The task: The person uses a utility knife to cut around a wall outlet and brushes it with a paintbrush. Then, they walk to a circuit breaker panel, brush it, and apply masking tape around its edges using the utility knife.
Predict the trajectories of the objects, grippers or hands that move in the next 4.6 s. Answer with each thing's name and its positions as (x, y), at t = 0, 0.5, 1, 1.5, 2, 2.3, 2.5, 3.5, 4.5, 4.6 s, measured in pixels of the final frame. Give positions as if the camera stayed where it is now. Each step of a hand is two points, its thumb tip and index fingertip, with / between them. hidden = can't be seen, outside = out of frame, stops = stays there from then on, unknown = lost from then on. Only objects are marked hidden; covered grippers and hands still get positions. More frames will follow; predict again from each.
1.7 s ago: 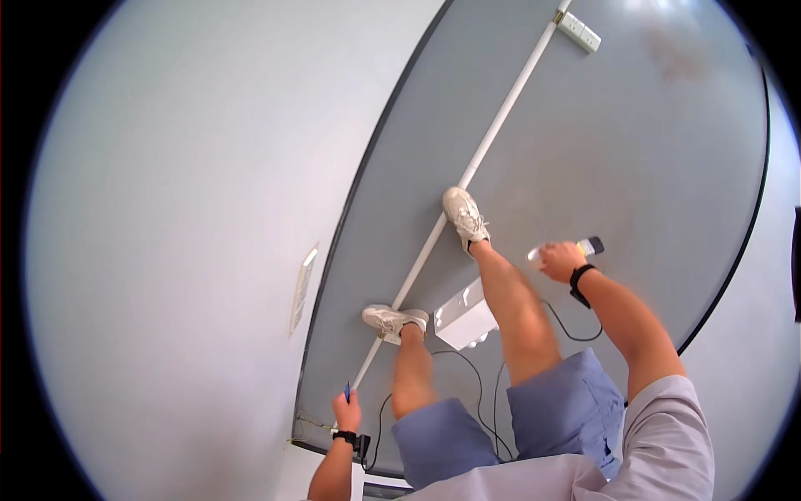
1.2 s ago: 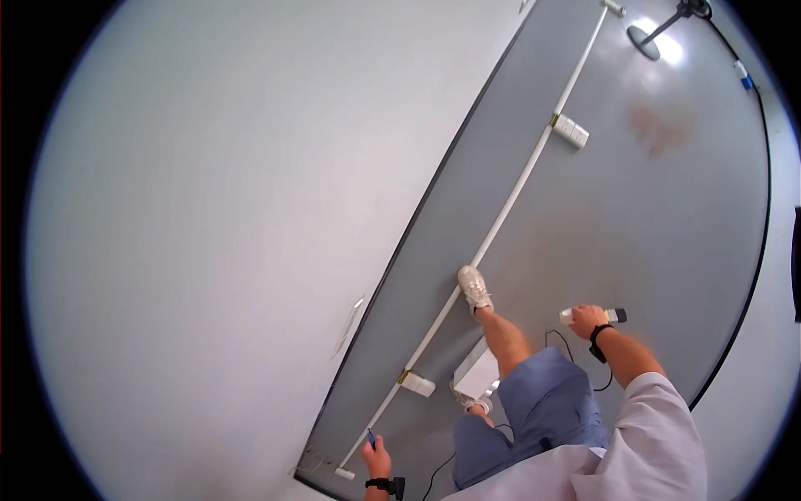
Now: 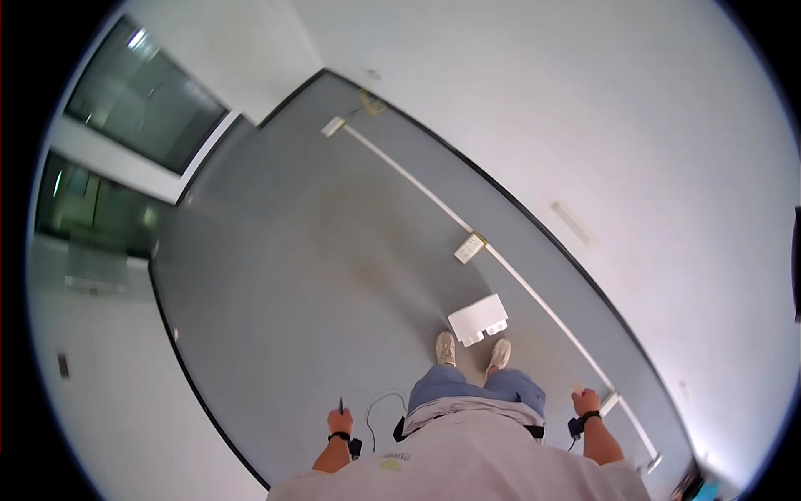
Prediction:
yellow-handled paintbrush: hidden hidden hidden hidden (261, 342) (197, 310) (183, 304) hidden (103, 297) (100, 305)
blue utility knife: (340, 406) (369, 410) (391, 476) (308, 422) (236, 382) (191, 364) (182, 373) (133, 345) (105, 345) (109, 354)
roll of beige masking tape: (578, 390) (551, 351) (533, 329) (428, 330) (245, 371) (188, 346) (183, 359) (137, 338) (106, 348) (110, 356)
left hand: (346, 404)/(344, 413) (374, 408)/(376, 417) (392, 476)/(398, 481) (307, 420)/(319, 422) (229, 379)/(233, 370) (185, 365)/(187, 357) (177, 374)/(179, 365) (131, 346)/(134, 342) (105, 344)/(108, 342) (109, 352)/(111, 349)
right hand: (573, 392)/(579, 394) (548, 351)/(557, 351) (527, 333)/(537, 329) (423, 336)/(434, 323) (250, 372)/(245, 365) (194, 341)/(189, 339) (182, 330)/(179, 330) (148, 265)/(151, 262) (103, 297)/(103, 297) (100, 304)/(99, 305)

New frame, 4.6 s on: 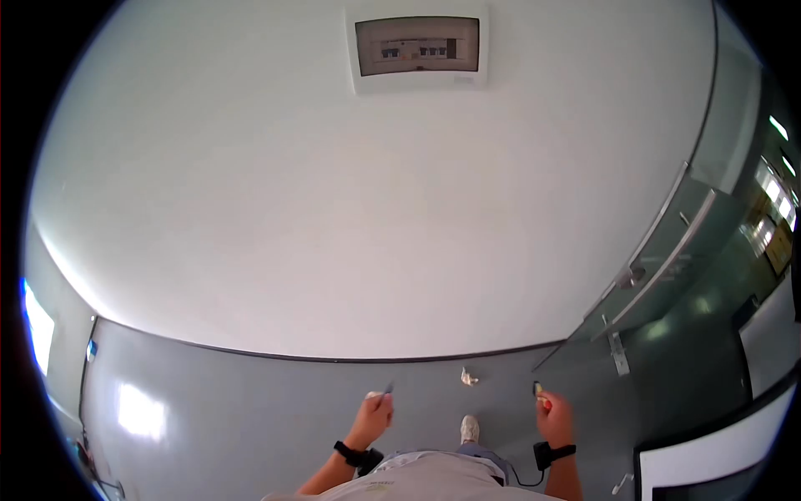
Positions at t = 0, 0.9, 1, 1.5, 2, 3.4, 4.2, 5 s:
yellow-handled paintbrush: (541, 395) (438, 199) (418, 185) (351, 44) (362, 114) (505, 98) (474, 2) outside
blue utility knife: (386, 393) (327, 329) (322, 328) (323, 316) (319, 328) (371, 335) (370, 334) (355, 344)
roll of beige masking tape: (374, 397) (318, 339) (314, 337) (312, 323) (308, 335) (355, 342) (352, 343) (338, 356)
left hand: (389, 396)/(389, 412) (330, 330)/(337, 348) (325, 328)/(331, 347) (325, 316)/(327, 334) (322, 328)/(324, 344) (375, 336)/(376, 354) (373, 335)/(371, 352) (361, 351)/(357, 355)
right hand: (542, 397)/(545, 391) (444, 216)/(441, 206) (428, 202)/(421, 190) (356, 52)/(349, 45) (365, 128)/(361, 121) (510, 104)/(507, 100) (482, 0)/outside outside

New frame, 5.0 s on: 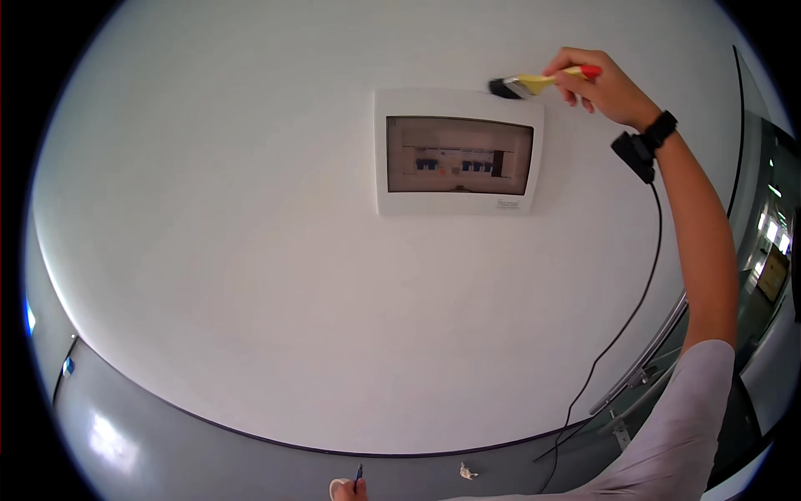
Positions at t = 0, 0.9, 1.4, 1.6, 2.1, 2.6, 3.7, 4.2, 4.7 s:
yellow-handled paintbrush: (541, 83) (399, 70) (580, 93) (591, 91) (546, 270) (495, 445) (492, 488) outside outside
blue utility knife: (358, 476) (372, 481) (367, 489) (373, 486) (375, 486) (408, 494) (432, 490) stops
roll of beige masking tape: (339, 487) (352, 493) outside (352, 498) (356, 496) (391, 497) hidden hidden (424, 489)
left hand: (365, 484)/(360, 486) (376, 484)/(376, 498) (371, 490)/outside (377, 487)/(376, 500) (378, 487)/(377, 500) (423, 499)/outside outside/(425, 498) outside/(432, 499) outside
right hand: (556, 71)/(550, 78) (405, 60)/(401, 61) (589, 78)/(580, 85) (605, 90)/(597, 85) (558, 275)/(553, 266) (496, 444)/(496, 442) (508, 486)/(500, 483) outside outside

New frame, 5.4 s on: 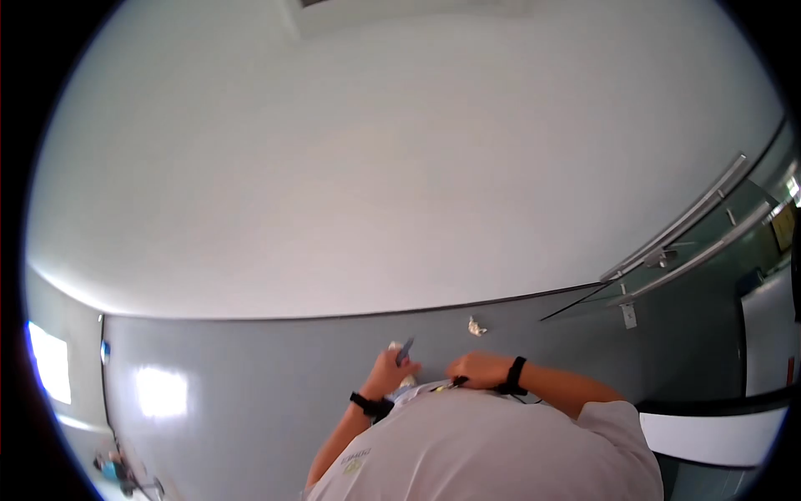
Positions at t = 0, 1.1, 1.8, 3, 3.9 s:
blue utility knife: (404, 351) (442, 320) (463, 319) (517, 313) (522, 318)
roll of beige masking tape: (396, 348) (382, 321) (416, 333) (458, 323) (457, 325)
left hand: (417, 361)/(401, 367) (369, 313)/(371, 272) (404, 332)/(405, 310) (438, 344)/(437, 319) (434, 325)/(443, 310)
right hand: (462, 382)/(457, 376) (423, 339)/(420, 323) (442, 338)/(436, 321) (487, 327)/(487, 305) (496, 327)/(493, 312)

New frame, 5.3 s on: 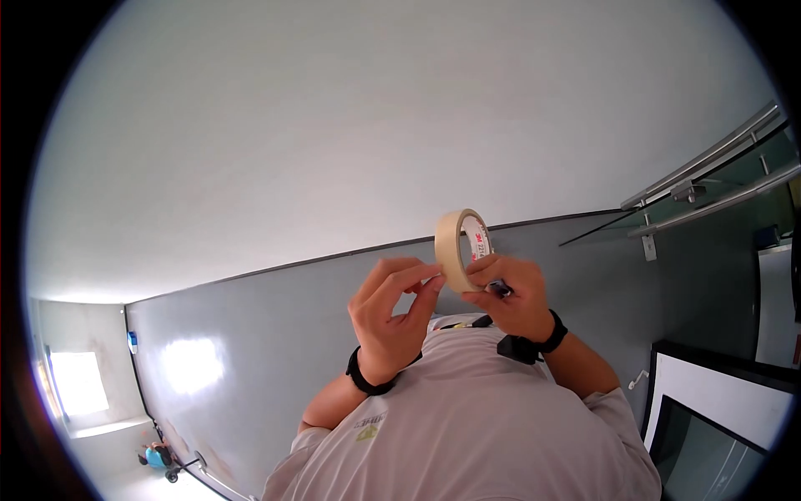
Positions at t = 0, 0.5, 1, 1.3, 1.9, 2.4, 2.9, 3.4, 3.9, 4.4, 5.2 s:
blue utility knife: (499, 288) (486, 288) (485, 286) (481, 280) (493, 260) (509, 254) (490, 139) hidden (85, 168) (115, 269) (119, 141)
roll of beige masking tape: (463, 250) (459, 248) (458, 247) (458, 244) (466, 237) (464, 245) (371, 142) hidden (83, 157) (116, 252) (102, 174)
left hand: (439, 274)/(435, 264) (432, 271)/(426, 264) (423, 265)/(422, 260) (420, 256)/(420, 256) (429, 245)/(423, 237) (430, 239)/(424, 242) (194, 124)/(192, 139) unknown
right hand: (462, 295)/(478, 279) (454, 292)/(468, 276) (455, 288)/(467, 272) (456, 284)/(469, 270) (468, 268)/(488, 257) (487, 266)/(494, 253) (450, 192)/(447, 148) unknown

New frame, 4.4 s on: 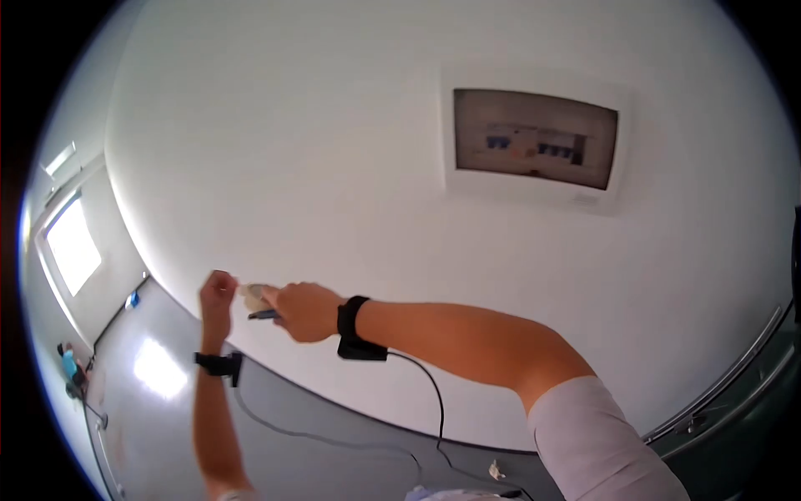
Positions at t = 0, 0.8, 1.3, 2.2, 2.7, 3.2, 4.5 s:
blue utility knife: (264, 314) (378, 281) (587, 34) (694, 64) (697, 74) (690, 71) (656, 62)
roll of beige masking tape: (260, 298) (339, 276) (548, 57) (655, 77) (649, 87) (646, 72) (616, 64)
left hand: (231, 276)/(232, 281) (265, 252)/(258, 261) (418, 43)/(416, 54) (408, 27)/(406, 38) (385, 47)/(386, 50) (390, 49)/(388, 53) (400, 55)/(394, 62)
right hand: (281, 318)/(270, 294) (378, 303)/(378, 292) (560, 45)/(591, 69) (672, 59)/(698, 99) (686, 93)/(676, 98) (667, 76)/(675, 87) (626, 60)/(658, 74)

